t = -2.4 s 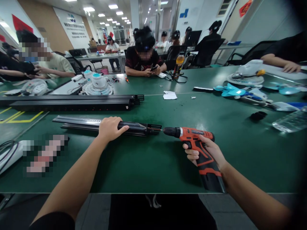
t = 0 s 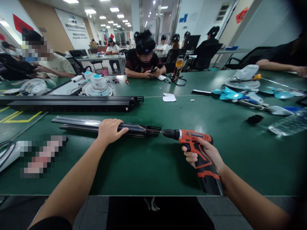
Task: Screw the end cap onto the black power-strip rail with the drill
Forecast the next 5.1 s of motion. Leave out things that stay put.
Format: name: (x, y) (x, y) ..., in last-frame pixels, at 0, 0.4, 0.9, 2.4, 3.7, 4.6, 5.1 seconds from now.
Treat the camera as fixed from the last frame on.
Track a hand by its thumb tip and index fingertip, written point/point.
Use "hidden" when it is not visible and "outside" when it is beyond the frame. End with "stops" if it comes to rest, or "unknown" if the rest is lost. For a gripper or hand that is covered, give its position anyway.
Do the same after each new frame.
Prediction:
left hand: (127, 127)/(123, 124) (127, 127)/(122, 124) (127, 127)/(123, 116) (127, 127)/(123, 121) (129, 130)/(119, 107) (128, 130)/(120, 110) (128, 130)/(122, 116)

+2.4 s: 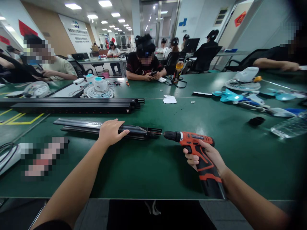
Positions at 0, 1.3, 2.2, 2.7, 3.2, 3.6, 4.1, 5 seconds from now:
left hand: (128, 129)/(124, 123) (130, 132)/(120, 109) (129, 132)/(121, 112) (129, 131)/(123, 118) (130, 131)/(123, 126) (130, 131)/(123, 126) (129, 131)/(124, 126) (126, 126)/(122, 127)

